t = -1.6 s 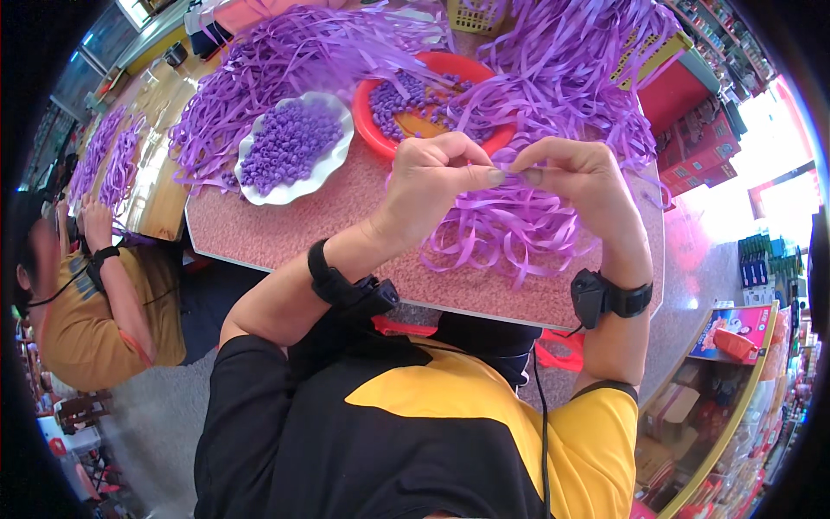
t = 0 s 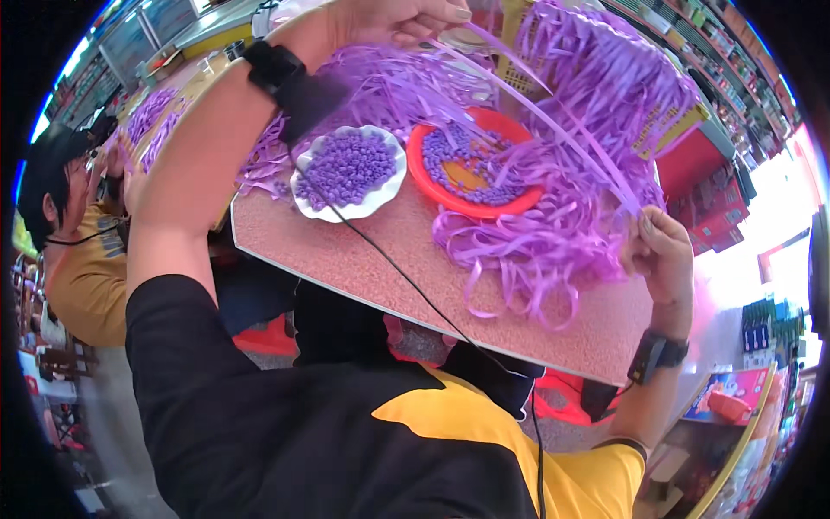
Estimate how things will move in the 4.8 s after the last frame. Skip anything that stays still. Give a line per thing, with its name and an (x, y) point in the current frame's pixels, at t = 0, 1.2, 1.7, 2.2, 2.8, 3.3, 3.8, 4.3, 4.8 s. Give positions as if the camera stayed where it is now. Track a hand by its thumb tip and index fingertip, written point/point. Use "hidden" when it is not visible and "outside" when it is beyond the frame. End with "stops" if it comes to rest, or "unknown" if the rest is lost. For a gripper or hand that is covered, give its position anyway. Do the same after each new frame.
left hand: (466, 13)/(460, 22) (379, 155)/(379, 153) (415, 187)/(417, 184) (350, 163)/(350, 159) (304, 199)/(301, 192) (334, 171)/(320, 143) (340, 191)/(335, 157) (374, 146)/(386, 134) (370, 151)/(379, 144)

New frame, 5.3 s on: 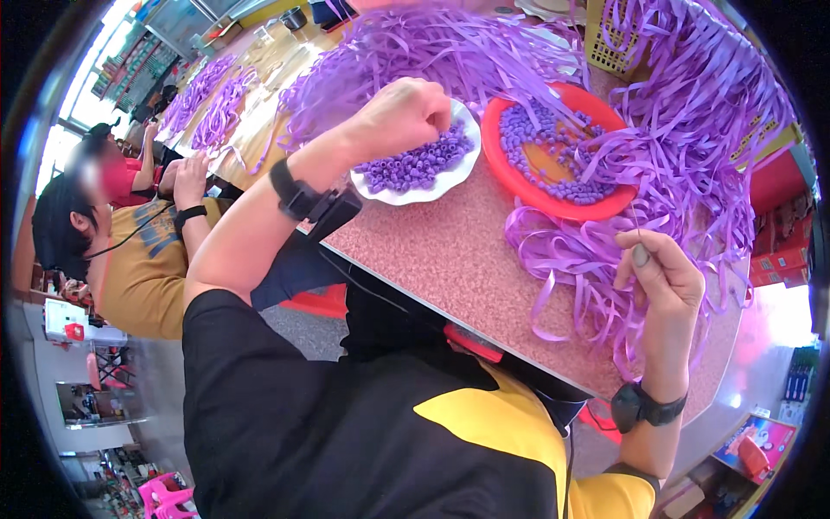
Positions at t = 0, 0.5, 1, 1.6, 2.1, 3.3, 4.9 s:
thin metal needle: (638, 231) (640, 236) (615, 216) (565, 251) (563, 253) (564, 283) (574, 242)
small purple bead: hidden hidden (469, 151) (544, 236) (549, 244) (562, 267) (489, 229)
left hand: (434, 132)/(440, 126) (436, 144)/(445, 137) (459, 149)/(456, 147) (537, 252)/(536, 226) (539, 261)/(537, 238) (543, 269)/(547, 248) (433, 207)/(437, 193)
right hand: (639, 248)/(624, 237) (636, 247)/(623, 238) (623, 252)/(611, 238) (588, 272)/(586, 262) (588, 274)/(580, 260) (578, 280)/(570, 248) (589, 266)/(578, 259)

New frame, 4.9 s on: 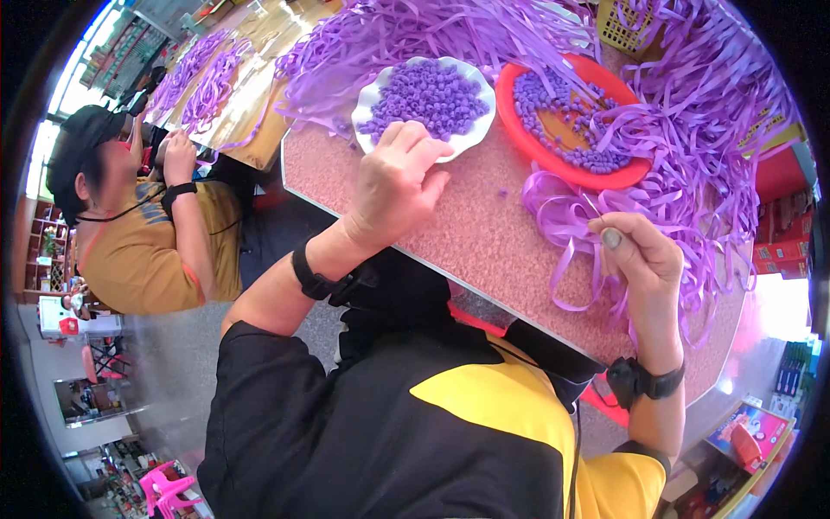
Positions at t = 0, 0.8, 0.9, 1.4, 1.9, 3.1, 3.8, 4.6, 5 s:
thin metal needle: (593, 208) (583, 214) (581, 209) (568, 209) (567, 212) (705, 166) (729, 182) (619, 186) (613, 181)
purple satin ribbon: hidden hidden hidden hidden hidden hidden (631, 302) (582, 211) (587, 205)
small purple bead: (502, 193) (513, 187) (517, 189) (546, 193) (550, 201) (701, 178) (720, 193) hidden hidden
left hand: (443, 170)/(448, 154) (511, 194)/(509, 180) (514, 194)/(513, 180) (532, 187)/(549, 184) (542, 200)/(550, 191) (567, 213)/(572, 196) (641, 265)/(632, 274) (593, 164)/(597, 174) (593, 167)/(601, 175)
right hand: (608, 233)/(596, 225) (600, 233)/(592, 223) (596, 233)/(591, 221) (593, 234)/(585, 215) (593, 237)/(586, 219) (718, 201)/(689, 166) (737, 213)/(707, 178) (639, 209)/(632, 186) (643, 207)/(632, 187)

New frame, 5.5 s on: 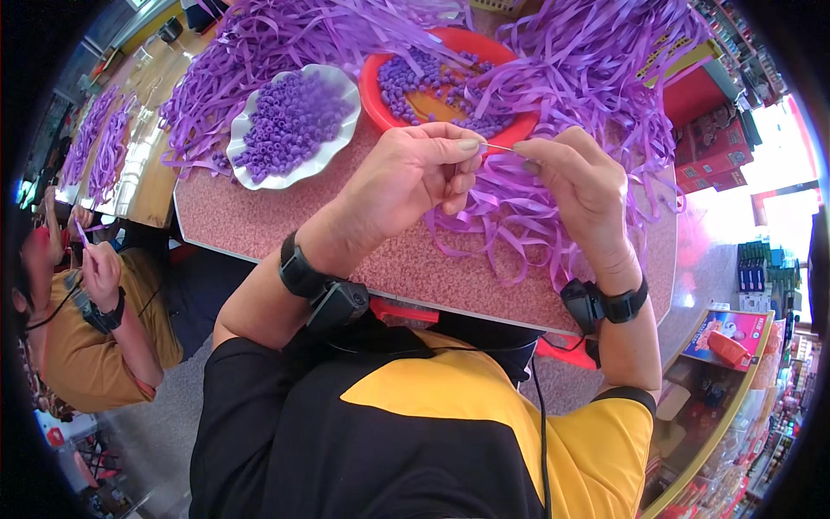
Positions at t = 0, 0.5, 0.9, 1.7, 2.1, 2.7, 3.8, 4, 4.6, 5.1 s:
thin metal needle: (499, 147) (507, 157) (531, 169) hidden hidden hidden hidden hidden hidden (541, 148)
purple satin ribbon: (472, 179) (483, 164) (503, 167) (505, 175) (511, 168) (513, 159) hidden hidden hidden hidden
left hand: (469, 140)/(479, 148) (469, 149)/(484, 146) (470, 154)/(473, 160) (488, 171)/(494, 164) (485, 167)/(484, 171) (470, 121)/(473, 137) outside outside (378, 89)/(389, 82) (417, 89)/(424, 83)
right hand: (546, 160)/(528, 147) (556, 171)/(538, 159) (550, 172)/(536, 144) (529, 181)/(513, 169) (555, 180)/(541, 166) (659, 160)/(650, 143) (605, 142)/(593, 137) (632, 146)/(618, 128) (571, 166)/(560, 155) (567, 170)/(559, 157)

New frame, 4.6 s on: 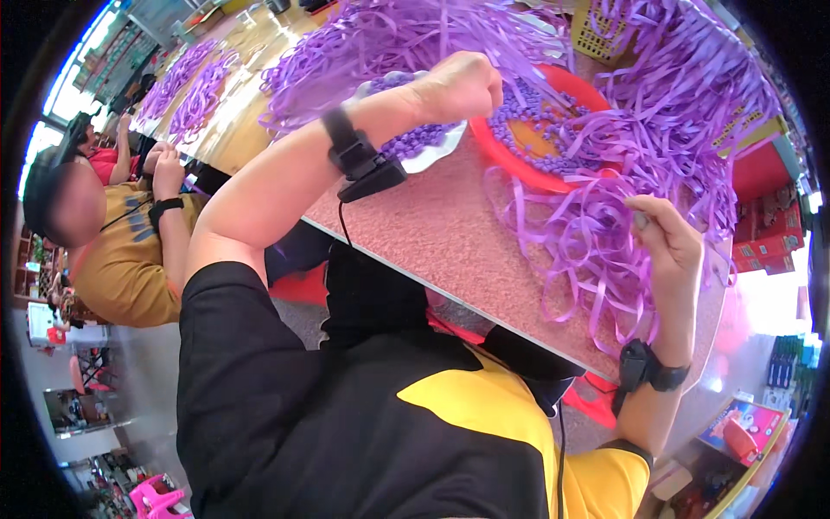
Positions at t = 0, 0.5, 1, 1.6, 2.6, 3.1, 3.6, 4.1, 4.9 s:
thin metal needle: hidden (620, 197) (623, 188) (622, 176) (605, 181) (617, 199) (615, 212) (647, 205) (695, 195)
small purple bead: hidden hidden hidden hidden (604, 172) (611, 193) (618, 209) (619, 216) hidden
left hand: (484, 109)/(494, 105) (516, 117)/(524, 113) (522, 117)/(520, 110) (551, 100)/(552, 99) (594, 164)/(601, 160) (605, 198)/(605, 183) (613, 216)/(609, 197) (607, 223)/(611, 206) (524, 123)/(527, 111)
right hand: (642, 219)/(635, 206) (639, 221)/(634, 208) (638, 214)/(635, 201) (634, 208)/(625, 189) (622, 205)/(612, 187) (636, 216)/(629, 200) (625, 229)/(619, 212) (625, 218)/(619, 198) (694, 215)/(675, 205)

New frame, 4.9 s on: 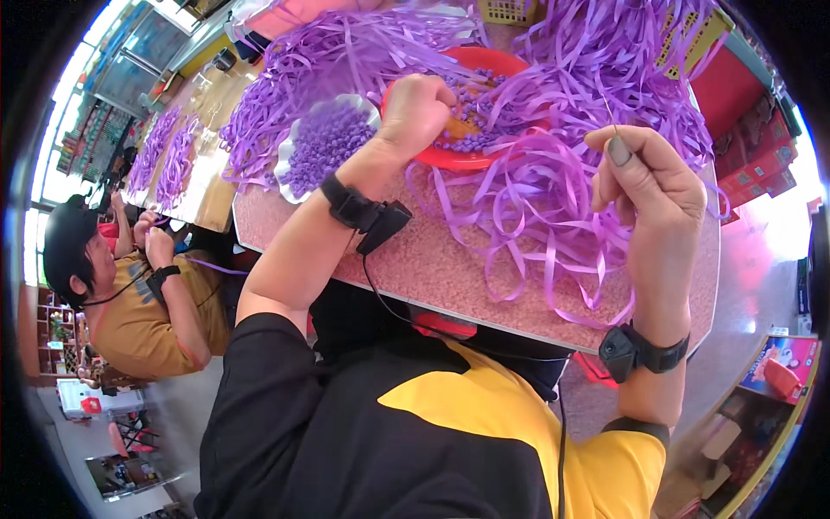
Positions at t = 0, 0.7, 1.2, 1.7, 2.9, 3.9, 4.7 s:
thin metal needle: (611, 117) (605, 118) (582, 130) (578, 135) hidden hidden hidden
small purple bead: hidden (464, 89) (435, 116) (415, 121) hidden hidden hidden
left hand: (447, 111)/(448, 99) (453, 92)/(457, 91) (413, 113)/(436, 111) (393, 116)/(411, 118) outside (301, 150)/(299, 144) (271, 164)/(273, 157)
right hand: (616, 139)/(592, 137) (607, 145)/(589, 146) (585, 143)/(566, 145) (581, 146)/(565, 147) (610, 165)/(599, 168) (563, 167)/(554, 162) (583, 156)/(570, 154)

